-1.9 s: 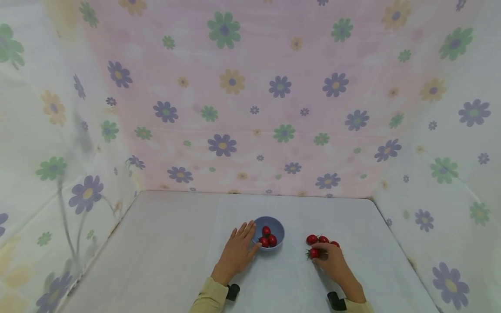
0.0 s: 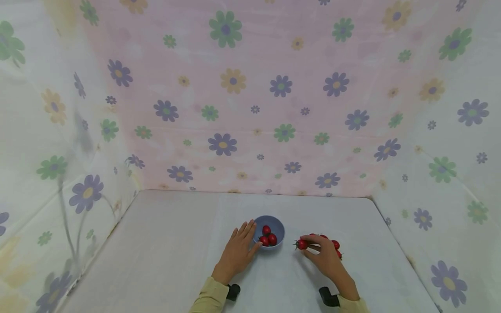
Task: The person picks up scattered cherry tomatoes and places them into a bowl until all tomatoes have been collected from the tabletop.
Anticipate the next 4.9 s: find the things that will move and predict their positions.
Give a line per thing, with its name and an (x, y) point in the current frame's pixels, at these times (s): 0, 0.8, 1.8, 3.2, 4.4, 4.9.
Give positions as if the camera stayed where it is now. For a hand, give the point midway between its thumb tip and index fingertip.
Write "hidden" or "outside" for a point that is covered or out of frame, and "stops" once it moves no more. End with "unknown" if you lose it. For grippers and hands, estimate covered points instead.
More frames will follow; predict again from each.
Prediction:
red cherry tomato: (301, 244) (289, 235) (281, 232) (278, 227) (273, 229) (274, 229)
right hand: (295, 244) (282, 236) (274, 232) (272, 227) stops

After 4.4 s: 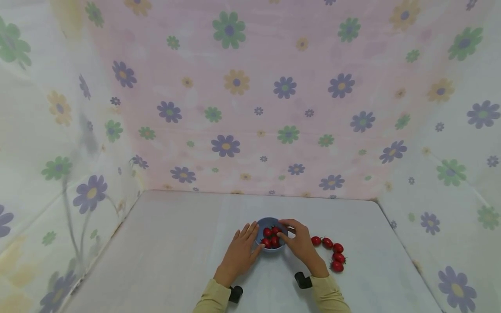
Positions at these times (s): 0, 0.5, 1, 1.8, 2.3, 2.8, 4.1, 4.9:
red cherry tomato: (315, 241) (315, 241) (315, 241) (315, 241) (315, 241) (315, 241) (308, 241) (303, 240)
right hand: (273, 228) (274, 227) (279, 232) (290, 238) (299, 238) (306, 238) (301, 240) (295, 240)

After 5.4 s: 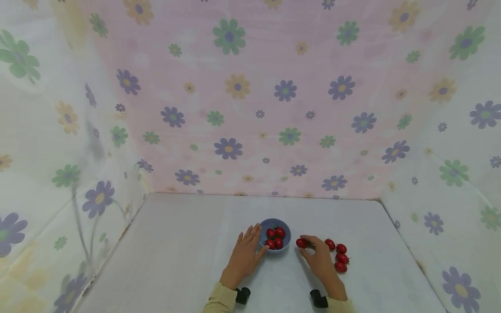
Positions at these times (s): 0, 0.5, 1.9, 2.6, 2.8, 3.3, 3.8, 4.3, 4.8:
red cherry tomato: (301, 243) (298, 241) (277, 235) (272, 232) stops
right hand: (294, 243) (291, 240) (269, 235) (265, 232) (264, 231) (264, 232) (264, 233) (266, 233) (269, 236)

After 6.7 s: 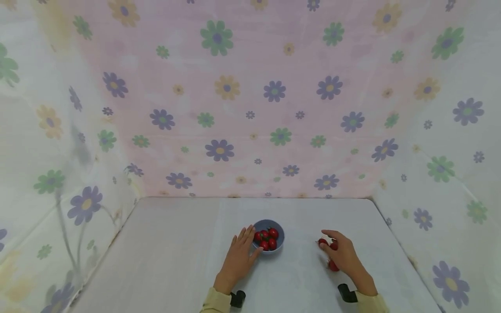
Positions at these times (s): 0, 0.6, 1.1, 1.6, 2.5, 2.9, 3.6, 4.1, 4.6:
red cherry tomato: (323, 243) (322, 243) (320, 243) (320, 242) (317, 241) (314, 239) (307, 240) (298, 239) (291, 237)
right hand: (317, 238) (316, 239) (314, 241) (312, 242) (310, 244) (308, 240) (300, 240) (292, 240) (284, 239)

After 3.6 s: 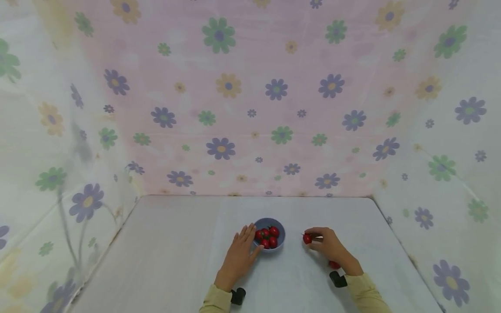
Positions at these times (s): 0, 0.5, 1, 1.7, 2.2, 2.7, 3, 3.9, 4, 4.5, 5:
red cherry tomato: (308, 238) (299, 237) (292, 236) (285, 232) (280, 233) stops
right hand: (301, 239) (293, 238) (284, 238) (278, 234) (274, 234) (274, 235) (273, 235) (274, 235) (275, 235) (280, 242) (292, 247)

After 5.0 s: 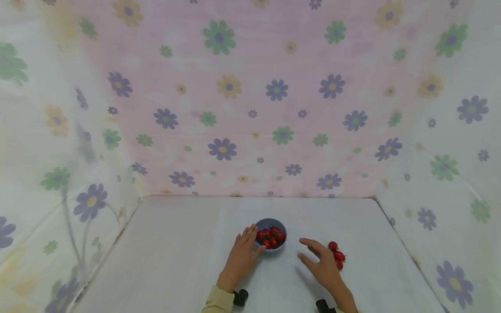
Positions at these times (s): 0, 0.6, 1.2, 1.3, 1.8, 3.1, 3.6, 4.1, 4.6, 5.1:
red cherry tomato: (333, 247) (333, 247) (333, 247) (333, 247) (333, 247) (328, 242) (328, 239) (325, 239) (322, 239) (314, 239)
right hand: (293, 247) (314, 246) (329, 245) (331, 245) (329, 246) (322, 242) (322, 240) (319, 239) (316, 239) (309, 239)

